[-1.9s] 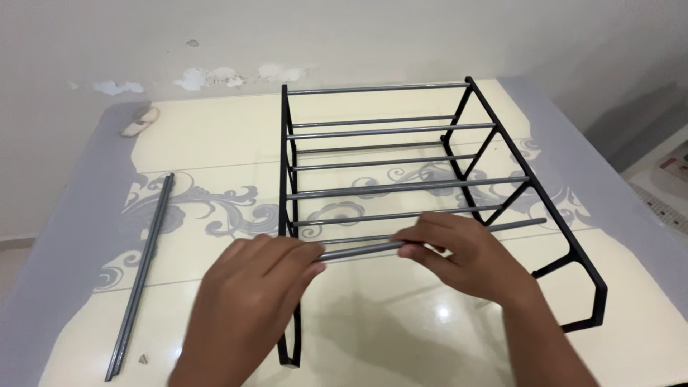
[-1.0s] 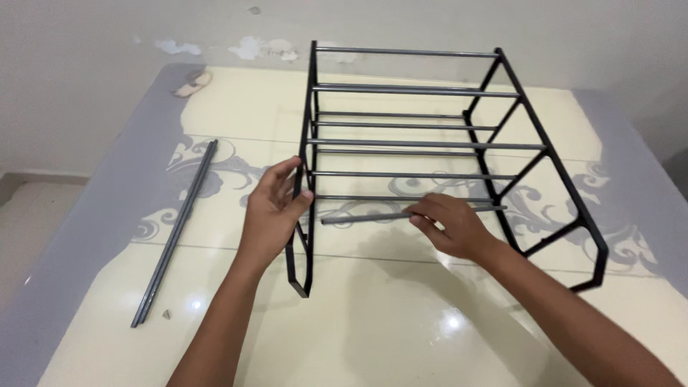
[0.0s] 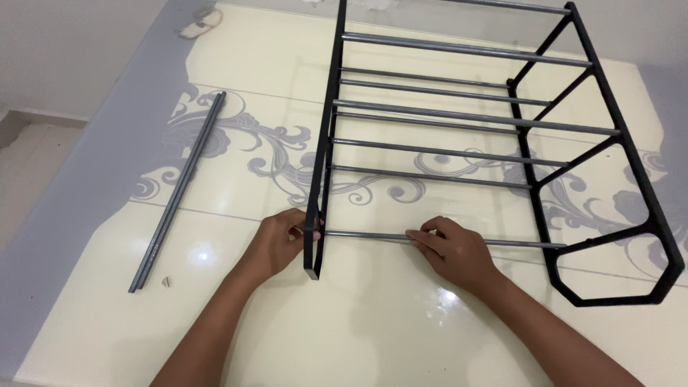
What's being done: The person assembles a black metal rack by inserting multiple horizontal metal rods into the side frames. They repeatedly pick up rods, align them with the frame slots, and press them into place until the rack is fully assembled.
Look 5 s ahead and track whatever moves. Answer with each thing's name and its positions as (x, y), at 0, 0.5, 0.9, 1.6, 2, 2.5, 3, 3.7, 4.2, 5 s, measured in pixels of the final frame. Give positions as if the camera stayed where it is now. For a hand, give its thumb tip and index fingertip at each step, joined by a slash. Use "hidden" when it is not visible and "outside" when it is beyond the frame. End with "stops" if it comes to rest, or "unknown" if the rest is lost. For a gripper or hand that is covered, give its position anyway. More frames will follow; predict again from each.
black metal rack: (451, 135) (451, 135) (454, 137) (451, 134) (451, 134) (463, 137) (466, 137) (468, 138) (472, 139) (474, 136)
gray metal rod: (445, 240) (445, 238) (444, 242) (449, 242) (459, 244) (443, 239) (443, 241) (439, 242) (437, 243) (443, 242)
left hand: (317, 235)/(318, 225) (319, 234)/(318, 227) (320, 232)/(318, 225) (269, 238)/(275, 240) (454, 266)/(465, 256) (456, 245)/(462, 241) (454, 245)/(464, 243) (456, 248)/(463, 247) (454, 247)/(462, 244) (473, 256)/(483, 241)
right hand: (415, 244)/(408, 234) (412, 243)/(409, 233) (410, 245)/(410, 237) (593, 272)/(595, 267) (609, 251)/(605, 233) (564, 259)/(565, 249) (570, 260)/(572, 254) (569, 259)/(572, 250) (570, 257)/(571, 248) (562, 256)/(563, 249)

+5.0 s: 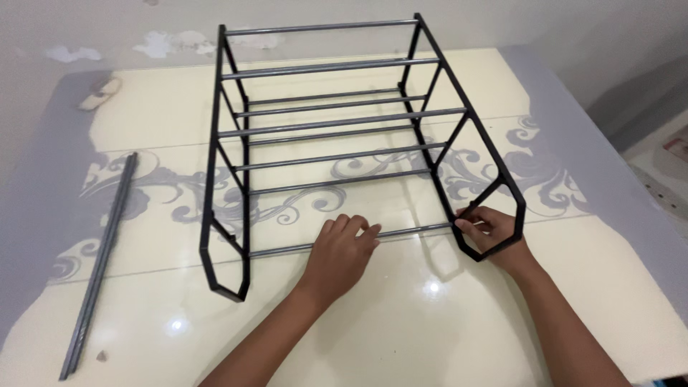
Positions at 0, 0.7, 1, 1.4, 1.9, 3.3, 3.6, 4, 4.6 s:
black metal rack: (342, 140) (339, 137) (340, 138) (335, 140) (311, 143) stops
gray metal rod: (105, 261) (105, 261) (105, 261) (105, 261) (105, 261) (129, 248) (135, 242) (146, 219) (282, 215)
left hand: (373, 243)/(377, 227) (234, 252)/(233, 248) (237, 258)/(235, 252) (238, 257)/(237, 250) (135, 250)/(91, 240) (132, 269)/(122, 265) (131, 265)/(124, 254) (120, 268)/(115, 251) (218, 279)/(222, 283)
right hand: (460, 221)/(461, 215) (458, 223)/(462, 218) (459, 224)/(465, 218) (467, 223)/(465, 214) (537, 208)/(525, 201) (311, 208)/(306, 204) (304, 213)/(297, 210) (267, 241)/(256, 237) (262, 233)/(269, 217)

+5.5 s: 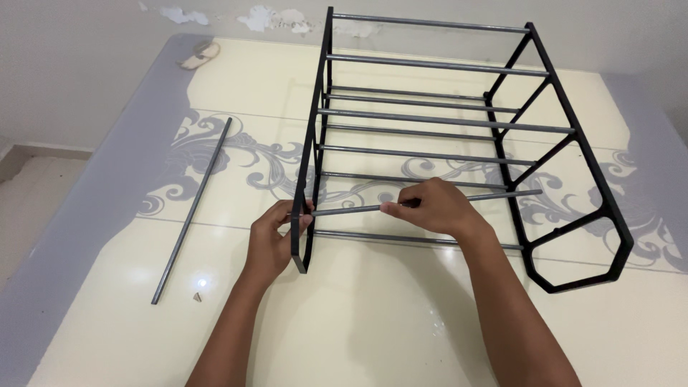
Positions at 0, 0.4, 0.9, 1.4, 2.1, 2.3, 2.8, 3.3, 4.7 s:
black metal rack: (428, 137) (429, 137) (429, 136) (431, 137) (447, 141) (447, 141) (446, 140) (447, 138) (432, 138)
gray metal rod: (425, 203) (433, 208) (431, 219) (431, 216) (444, 219) (440, 219) (428, 219) stops
left hand: (310, 217)/(310, 207) (309, 214)/(309, 207) (310, 213)/(309, 207) (311, 215)/(310, 206) (410, 244)/(418, 243) (471, 227)/(482, 218) (480, 224)/(489, 221) stops
right hand: (383, 209)/(405, 219) (380, 215)/(393, 215) (376, 218)/(394, 233) (379, 205)/(390, 220) (631, 239)/(625, 234) (555, 255)/(560, 241) (554, 236)/(557, 230) (559, 235)/(557, 226) (547, 234)/(552, 234)

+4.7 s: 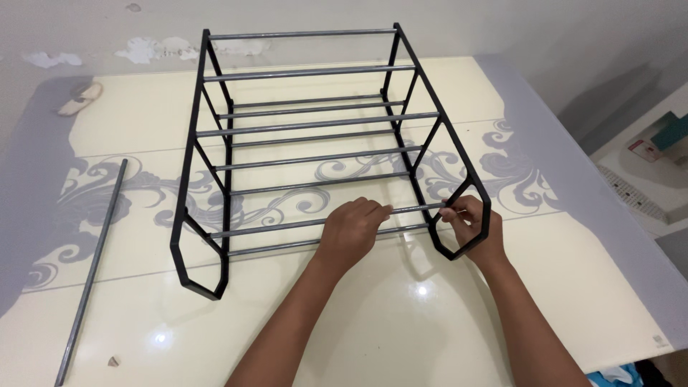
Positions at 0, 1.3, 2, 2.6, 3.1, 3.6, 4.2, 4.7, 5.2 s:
black metal rack: (318, 141) (307, 142) (307, 142) (307, 142) (307, 142) (307, 142) (299, 140) stops
gray metal rod: (93, 270) (93, 270) (115, 277) (136, 246) (271, 197) (322, 171) (321, 172) (320, 172) (325, 176)
left hand: (380, 215)/(388, 211) (128, 234)/(124, 221) (116, 266)/(106, 262) (124, 264)/(123, 244) (246, 227)/(252, 217) (167, 205)/(158, 175) (180, 227)/(176, 179) stops
right hand: (443, 208)/(447, 207) (372, 233)/(359, 236) (256, 242)/(232, 247) (259, 248)/(227, 250) (286, 201)/(278, 182) (318, 179)/(311, 168) (317, 179)/(310, 170) (317, 180)/(310, 171) (315, 186)/(307, 171)

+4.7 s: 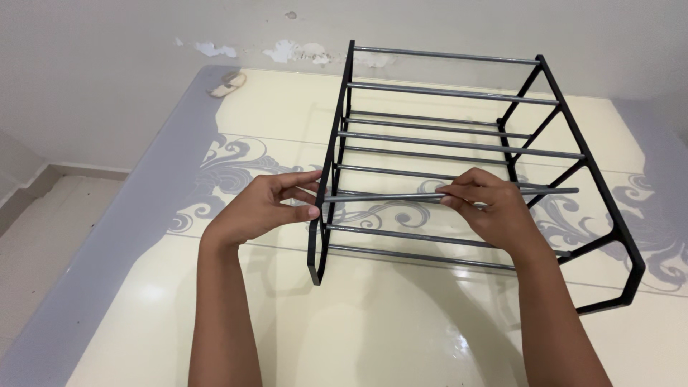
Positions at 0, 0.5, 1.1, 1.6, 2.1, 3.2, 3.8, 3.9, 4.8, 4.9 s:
black metal rack: (445, 160) (445, 160) (446, 160) (468, 162) (454, 162) stops
gray metal rod: (449, 195) (457, 200) (460, 219) (467, 216) (462, 216) (457, 215) (455, 215) (454, 216) (442, 211) (444, 212)
left hand: (315, 214)/(319, 172) (314, 214)/(319, 174) (313, 214)/(317, 173) (336, 189)/(334, 159) (460, 222)/(460, 207) (449, 215)/(451, 209) (448, 217)/(449, 212) (448, 217)/(450, 211) (446, 213)/(448, 195) (428, 199)/(424, 170)
right hand: (443, 201)/(438, 191) (443, 207)/(439, 191) (439, 217)/(439, 221) (582, 207)/(596, 184) (615, 257)/(631, 232) (631, 255)/(634, 234) (634, 253)/(636, 233) (633, 254)/(634, 235) (642, 257)/(620, 232) (651, 259)/(621, 231)

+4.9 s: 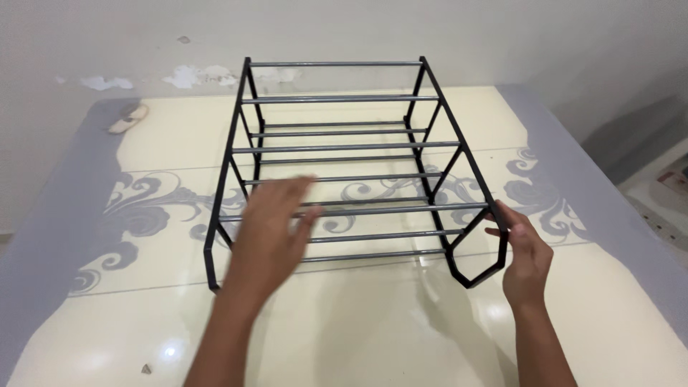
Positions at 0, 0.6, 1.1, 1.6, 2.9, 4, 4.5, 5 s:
black metal rack: (346, 164) (342, 167) (343, 168) (338, 159) (322, 65) (317, 48) stops
left hand: (318, 208)/(309, 179) (177, 216)/(207, 197) (226, 274)/(238, 255) (186, 284)/(213, 260) (282, 148)/(275, 111) (292, 181)/(283, 142) (299, 228)/(284, 208) (298, 232)/(285, 205)
right hand: (519, 224)/(498, 202) (514, 225)/(490, 200) (483, 236)/(452, 229) (528, 249)/(485, 230) (501, 2)/outside (353, 180)/(355, 140) (338, 229)/(355, 193) (340, 234)/(352, 197)

